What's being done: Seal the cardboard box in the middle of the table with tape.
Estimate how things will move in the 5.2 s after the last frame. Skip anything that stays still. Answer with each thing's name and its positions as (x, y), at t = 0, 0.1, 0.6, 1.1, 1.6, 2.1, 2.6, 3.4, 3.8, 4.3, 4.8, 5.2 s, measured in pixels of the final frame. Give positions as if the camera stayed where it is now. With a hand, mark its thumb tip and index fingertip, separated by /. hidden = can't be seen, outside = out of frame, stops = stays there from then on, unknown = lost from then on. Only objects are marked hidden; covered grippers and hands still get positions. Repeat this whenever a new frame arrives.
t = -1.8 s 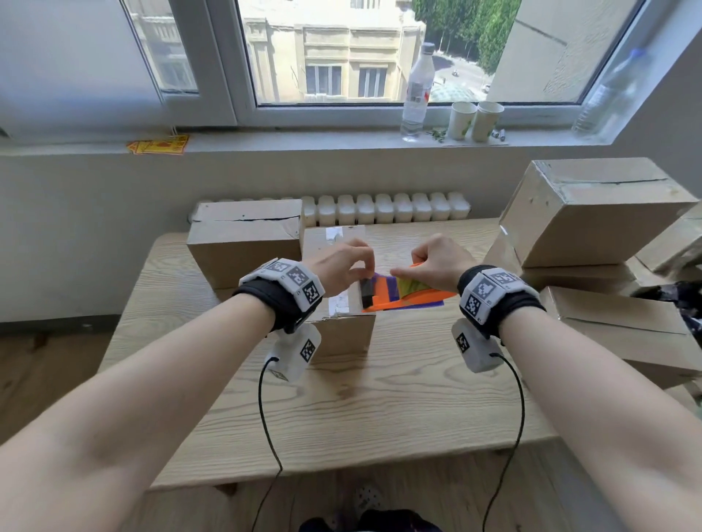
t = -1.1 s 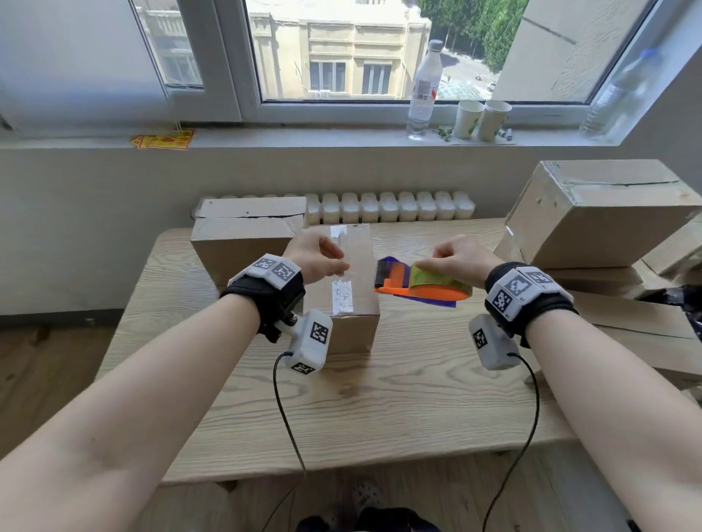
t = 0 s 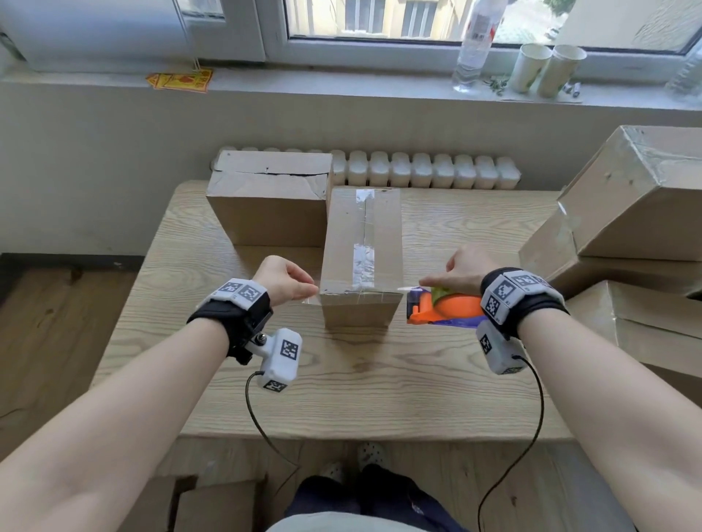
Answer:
orange and purple tape dispenser: (445, 307) (445, 309) (443, 311) (454, 311) (504, 335) (503, 320) (490, 311) (481, 305) (487, 314) (480, 310) (489, 290) (469, 314)
left hand: (317, 291)/(313, 288) (321, 288)/(313, 289) (331, 283)/(314, 269) (399, 307)/(414, 280) (390, 310)/(410, 283) (408, 316)/(412, 278) (411, 319)/(417, 276) (409, 322)/(417, 277) (408, 323)/(418, 277) (409, 324)/(418, 278) (408, 327)/(419, 280) (379, 313)/(380, 266)
right hand: (419, 279)/(454, 290) (419, 281)/(454, 291) (418, 283)/(457, 290) (438, 281)/(455, 293) (475, 302)/(505, 325) (488, 285)/(511, 302) (484, 282)/(488, 291) (477, 275)/(489, 292) (481, 285)/(489, 297) (476, 282)/(481, 295) (492, 265)/(490, 270) (468, 301)/(476, 316)

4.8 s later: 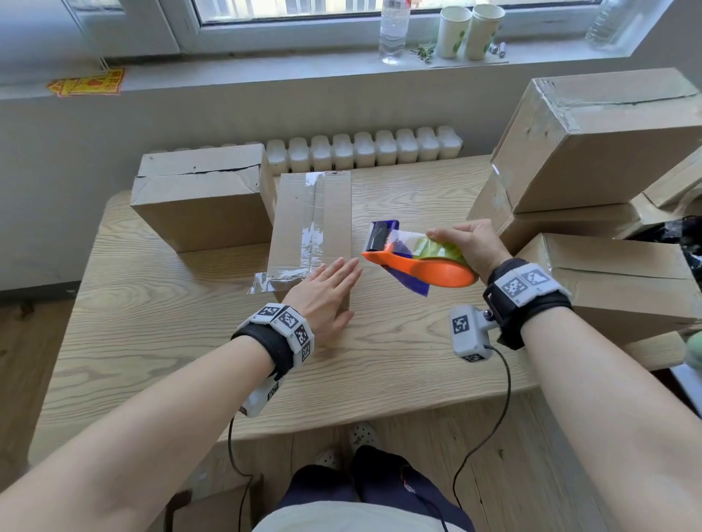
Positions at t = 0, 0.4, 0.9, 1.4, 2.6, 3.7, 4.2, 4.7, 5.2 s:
orange and purple tape dispenser: (421, 260) (412, 286) (389, 290) (388, 305) (378, 321) stops
cardboard box with taped seam: (311, 237) (311, 237) (311, 237) (311, 237) (311, 237) (311, 237) (311, 237) (313, 243) (301, 253)
left hand: (356, 309)/(361, 260) (325, 299)/(319, 252) (292, 306)/(266, 265) (290, 305)/(268, 269) (287, 282)/(284, 270) (288, 283)/(282, 276) (287, 281)/(284, 276) (293, 295)/(298, 281) (252, 285)/(275, 259)
right hand: (427, 235)/(428, 240) (414, 274)/(423, 287) (377, 305)/(391, 308) (378, 339)/(382, 334) (348, 279)/(349, 262) (317, 286)/(309, 259) (336, 283)/(312, 260) (349, 273)/(352, 252) (284, 307)/(319, 239)

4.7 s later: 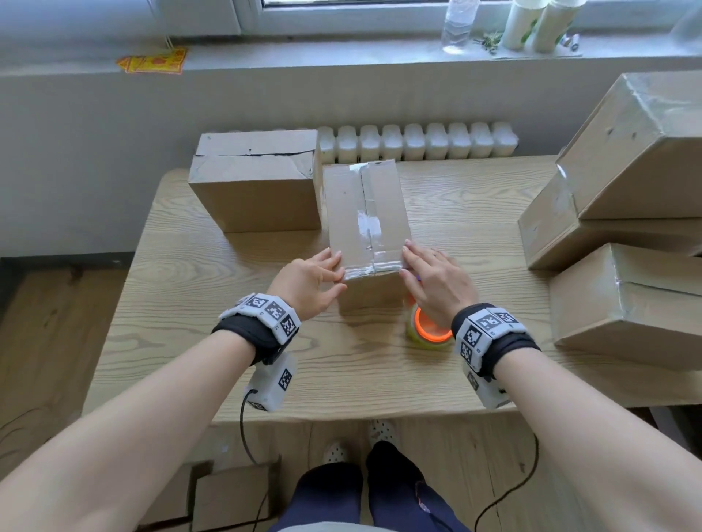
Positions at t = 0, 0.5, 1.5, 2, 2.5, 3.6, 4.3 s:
orange and purple tape dispenser: (431, 321) (431, 321) (431, 321) (431, 321) (431, 321) (454, 294) (470, 215)
cardboard box with taped seam: (367, 234) (356, 243) (344, 255) (347, 260) (363, 258) (387, 242) (387, 242)
left hand: (342, 285)/(346, 271) (302, 271)/(326, 247) (297, 251)/(293, 217) (296, 249)/(293, 239) (312, 274)/(334, 267) (364, 280)/(376, 254) (417, 189)/(435, 183)
right hand: (401, 268)/(403, 246) (333, 295)/(371, 231) (353, 299)/(354, 296) (357, 306)/(385, 271) (379, 298)/(394, 252) (433, 314)/(442, 314) (473, 204)/(482, 213)

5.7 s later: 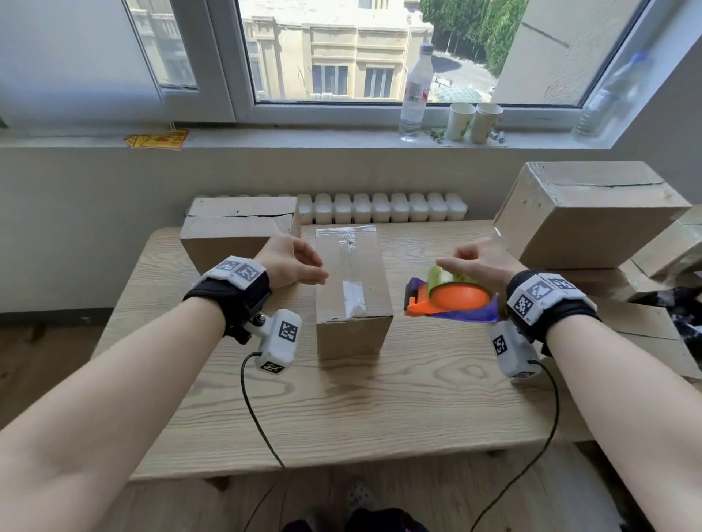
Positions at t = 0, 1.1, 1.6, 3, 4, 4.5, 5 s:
orange and purple tape dispenser: (452, 298) (433, 311) (436, 310) (476, 314) (461, 298) (462, 260) (435, 316)
left hand: (325, 277)/(317, 269) (327, 313)/(306, 316) (333, 310)/(337, 288) (382, 332)/(395, 299) (390, 342)/(400, 296) (388, 345)/(398, 301) (351, 326)/(345, 286)
right hand: (435, 261)/(455, 275) (403, 309)/(439, 309) (403, 304)/(437, 311) (446, 307)/(461, 320) (449, 298)/(479, 305) (459, 260)/(483, 273) (425, 317)/(439, 328)

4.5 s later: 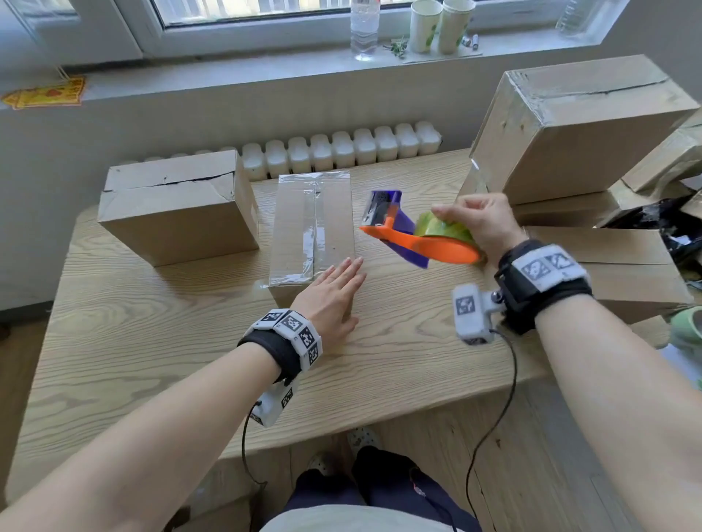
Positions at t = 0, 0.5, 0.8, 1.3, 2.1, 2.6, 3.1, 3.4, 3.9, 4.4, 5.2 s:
orange and purple tape dispenser: (421, 234) (409, 292) (386, 289) (389, 307) (385, 319) stops
cardboard box with taped seam: (313, 239) (313, 239) (313, 239) (313, 239) (313, 239) (313, 239) (313, 239) (313, 239) (313, 239) (295, 256) (280, 270)
left hand: (361, 314)/(367, 263) (316, 301)/(303, 256) (291, 311)/(259, 276) (289, 313)/(269, 279) (282, 294)/(275, 271) (289, 284)/(288, 277) (283, 287)/(287, 283) (285, 286)/(285, 284) (285, 286)/(287, 281) (221, 283)/(231, 272) (235, 288)/(188, 254)
right hand: (431, 209)/(458, 223) (399, 277)/(416, 286) (382, 298)/(398, 298) (373, 336)/(393, 334) (378, 280)/(370, 267) (358, 281)/(360, 273) (361, 281)/(362, 270) (357, 278)/(363, 277) (336, 308)/(313, 270) (282, 326)/(265, 288) (311, 275)/(311, 242)

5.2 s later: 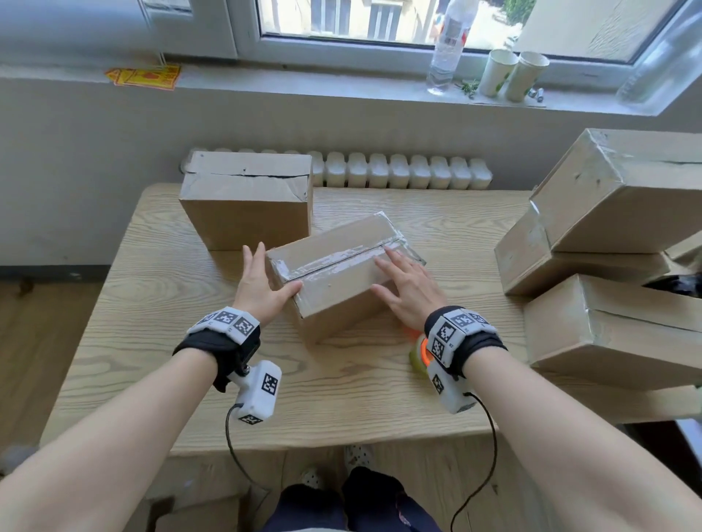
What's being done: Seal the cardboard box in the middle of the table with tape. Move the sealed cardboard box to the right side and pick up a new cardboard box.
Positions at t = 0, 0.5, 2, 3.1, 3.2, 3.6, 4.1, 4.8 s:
orange and purple tape dispenser: (423, 349) (423, 349) (423, 349) (423, 349) (423, 349) (423, 349) (423, 349) (438, 340)
cardboard box with taped seam: (342, 274) (339, 275) (443, 207) stops
cardboard box with untaped flaps: (248, 200) (248, 200) (248, 200) (258, 207) (265, 217) (314, 282) (333, 315) (332, 312)
left hand: (300, 283)/(260, 244) (307, 307)/(277, 276) (372, 192)/(369, 161) (209, 212)/(205, 194) (216, 223)/(212, 205) (266, 301)/(257, 273) (289, 344)/(277, 306) (287, 335)/(288, 316)
right hand: (375, 284)/(377, 252) (387, 284)/(397, 254) (437, 198)/(446, 174) (300, 220)/(294, 191) (308, 232)/(303, 201) (362, 304)/(357, 268) (403, 352)/(404, 302) (422, 362)/(430, 354)

